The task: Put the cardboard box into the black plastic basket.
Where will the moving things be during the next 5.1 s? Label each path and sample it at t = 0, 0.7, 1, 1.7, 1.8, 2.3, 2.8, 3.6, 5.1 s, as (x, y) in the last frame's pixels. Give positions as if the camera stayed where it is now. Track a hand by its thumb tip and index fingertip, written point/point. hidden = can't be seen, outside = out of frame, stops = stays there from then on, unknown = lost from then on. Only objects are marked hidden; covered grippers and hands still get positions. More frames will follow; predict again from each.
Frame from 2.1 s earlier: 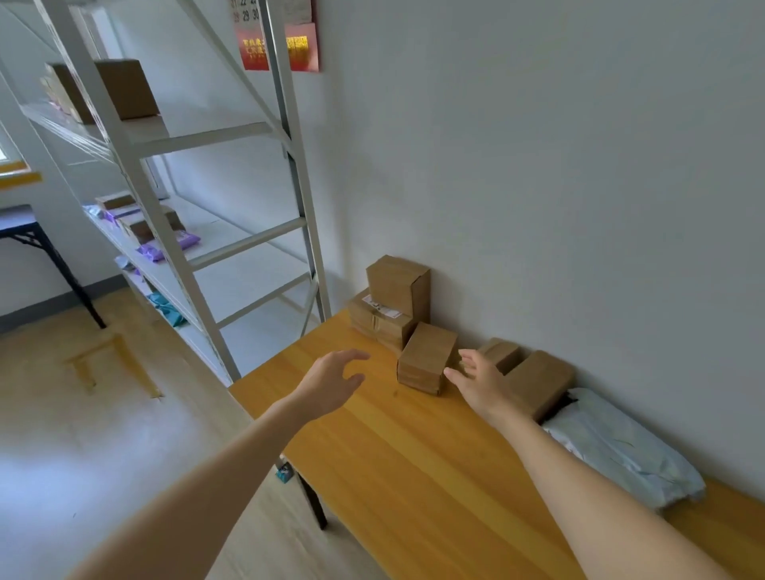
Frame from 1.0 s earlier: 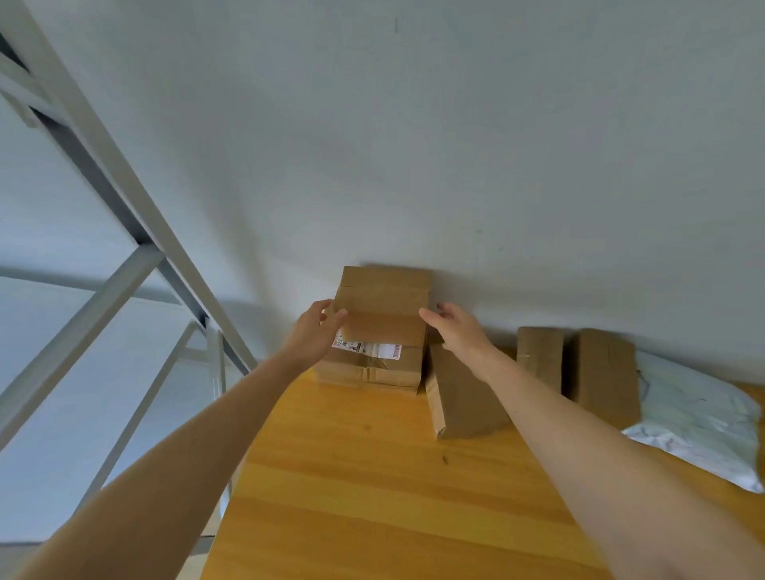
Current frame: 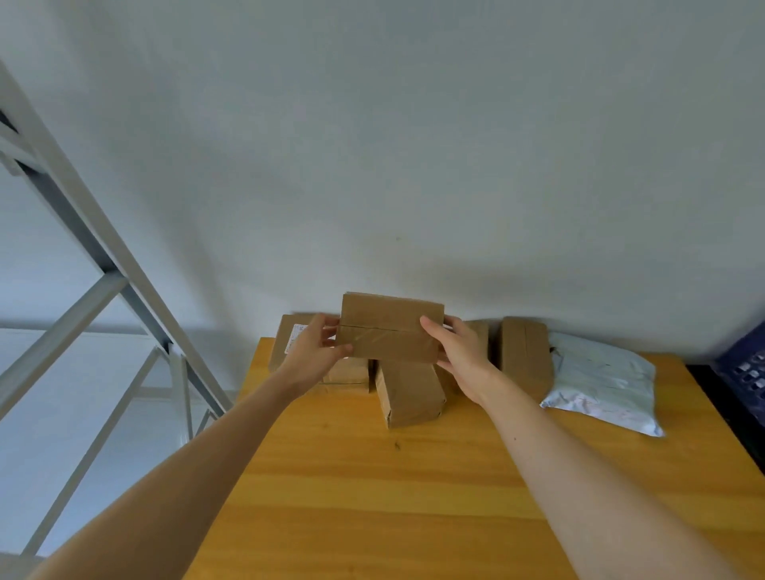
small cardboard box with blue-marked label: (390, 328) (534, 420) (561, 431) (538, 511) (540, 521) (507, 492) (524, 534) outside outside
left hand: (352, 345)/(346, 323) (489, 407)/(458, 390) (519, 457)/(484, 405) (496, 499)/(463, 467) (509, 505)/(465, 463) (510, 475)/(429, 410) (500, 497)/(434, 430) outside/(540, 480) unknown
right hand: (421, 317)/(429, 314) (613, 435)/(603, 411) (646, 478)/(624, 415) (650, 534)/(635, 505) (637, 547)/(630, 522) (595, 570)/(582, 527) outside/(585, 503) outside/(702, 568) unknown

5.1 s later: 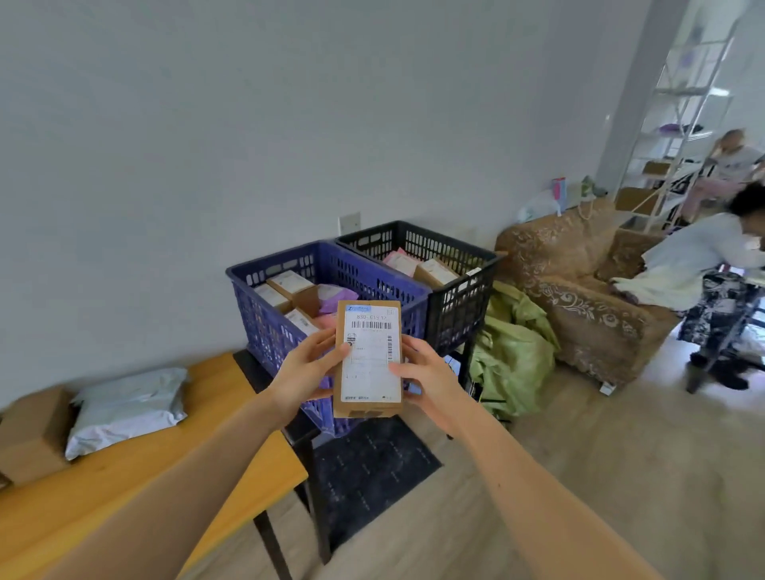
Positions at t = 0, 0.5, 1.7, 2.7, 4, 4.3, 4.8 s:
small cardboard box with blue-marked label: (368, 359) (448, 294) (435, 230) (424, 276) stops
left hand: (348, 342)/(343, 327) (428, 283)/(426, 272) (428, 226)/(418, 219) (419, 274)/(401, 257) (426, 291)/(410, 266) (425, 272)/(407, 253) (396, 268)/(377, 252)
right hand: (387, 366)/(388, 338) (462, 293)/(460, 275) (445, 228)/(436, 221) (431, 273)/(421, 264) (438, 283)/(420, 263) (433, 267)/(421, 250) (405, 261)/(389, 246)

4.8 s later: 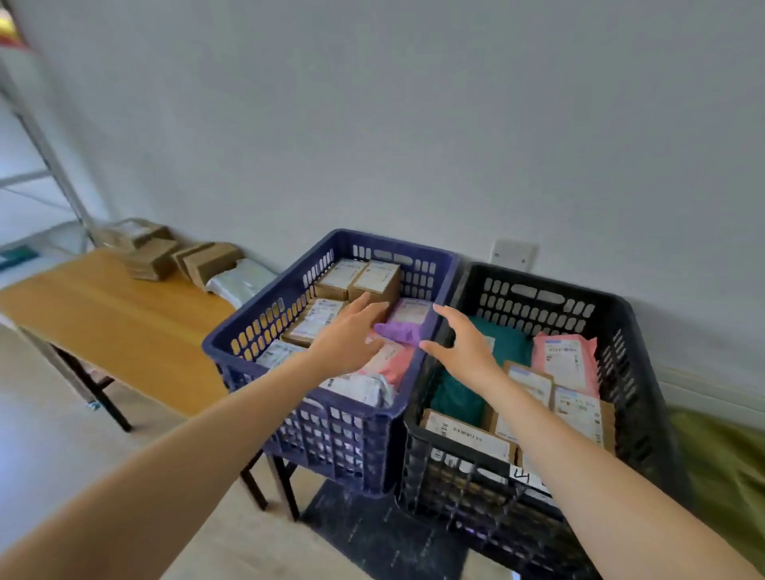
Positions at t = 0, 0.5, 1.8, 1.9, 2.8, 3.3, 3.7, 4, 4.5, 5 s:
wide cardboard box with red-marked label: (134, 234) (134, 234) (134, 234) (134, 234) (128, 235) (127, 241) (126, 243) (119, 239) (105, 214) (66, 197)
left hand: (383, 338)/(385, 298) (179, 301)/(184, 268) (55, 245)/(59, 231) (56, 242)/(59, 228) (111, 247)/(111, 247) (114, 239)/(110, 250) (109, 239)/(104, 250) (103, 235)/(98, 242) (81, 209)/(81, 217) (37, 195)/(41, 193)
right hand: (420, 341)/(433, 305) (227, 297)/(240, 272) (114, 235)/(125, 230) (115, 235)/(128, 231) (134, 228)/(154, 222) (135, 233)/(153, 227) (135, 232)/(146, 232) (126, 232)/(137, 228) (105, 213)/(120, 209) (61, 199)/(85, 186)

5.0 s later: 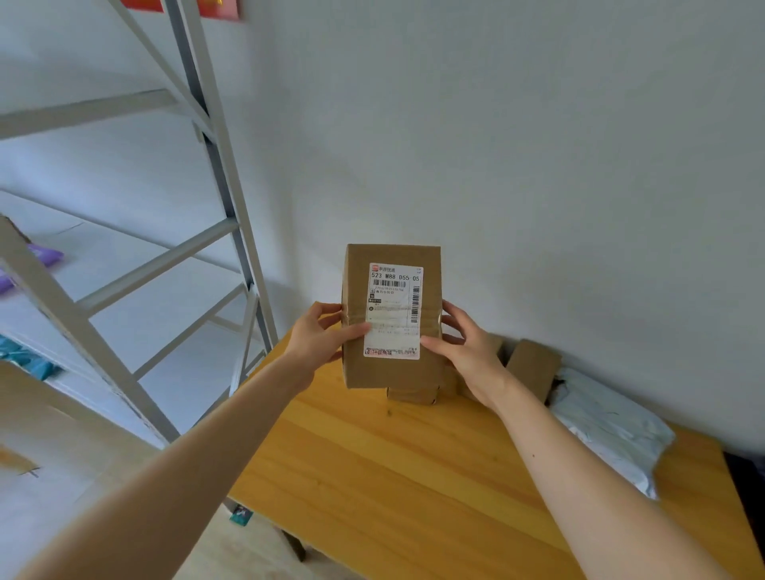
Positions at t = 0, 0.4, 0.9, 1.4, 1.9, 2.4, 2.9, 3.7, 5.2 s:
wide cardboard box with red-marked label: (392, 316) (410, 342) (493, 407) outside hidden hidden hidden hidden outside
left hand: (370, 325)/(346, 308) (379, 350)/(352, 326) (448, 407)/(427, 364) outside/(681, 529) outside unknown
right hand: (418, 333)/(434, 298) (442, 368)/(459, 319) (521, 445)/(553, 389) outside unknown

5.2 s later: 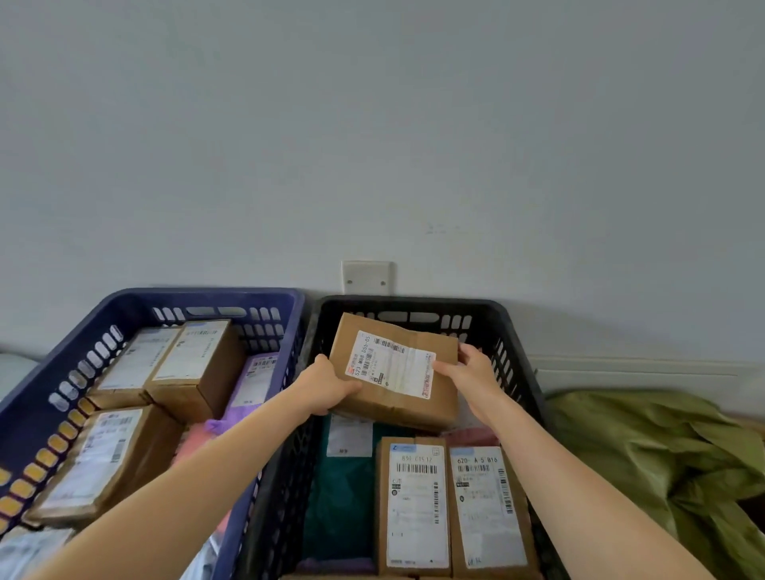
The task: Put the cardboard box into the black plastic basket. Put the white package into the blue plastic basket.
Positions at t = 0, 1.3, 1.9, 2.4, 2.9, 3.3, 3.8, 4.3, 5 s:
wide cardboard box with red-marked label: (393, 371) (383, 375) (381, 377) (373, 376) stops
white plastic mailer package: (12, 372) (12, 372) (12, 372) (12, 372) (12, 372) (12, 372) (12, 372) (12, 372) (18, 401)
left hand: (361, 381)/(333, 365) (365, 395)/(366, 356) (367, 379)/(379, 353) (264, 425)/(285, 383) outside outside outside outside outside
right hand: (429, 362)/(446, 343) (407, 392)/(414, 351) (417, 370)/(426, 337) (364, 431)/(370, 383) outside/(38, 544) outside outside outside outside/(31, 398)

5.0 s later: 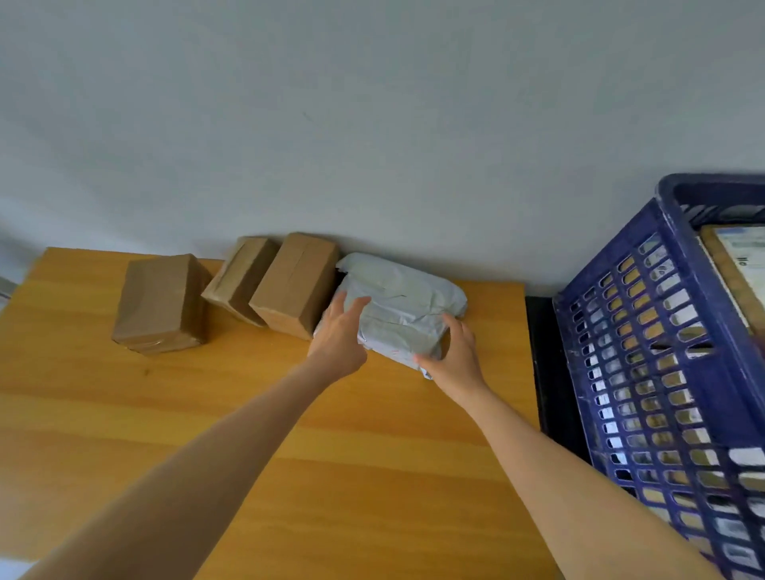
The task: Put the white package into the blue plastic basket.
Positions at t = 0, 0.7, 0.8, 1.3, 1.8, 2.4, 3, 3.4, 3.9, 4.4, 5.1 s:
white plastic mailer package: (399, 310) (398, 311) (400, 312) (409, 332) (390, 403) (375, 418) (315, 389) (303, 345) (293, 350) (323, 406) (288, 464)
left hand: (351, 342)/(365, 293) (368, 336)/(359, 286) (372, 336)/(357, 284) (386, 346)/(351, 292) (345, 415)/(258, 351) (287, 492)/(250, 383) (235, 448)/(196, 449) (204, 461)/(216, 427) (221, 547)/(256, 479) (5, 452)/(39, 346) (101, 487)/(107, 437)
right hand: (412, 354)/(441, 311) (412, 353)/(449, 310) (417, 353)/(453, 310) (442, 370)/(479, 332) (461, 454)/(511, 379) (490, 413)/(524, 381) (375, 436)/(423, 413) (248, 530)/(273, 511) (270, 520)/(309, 460) (372, 554)/(387, 502) outside/(400, 508)

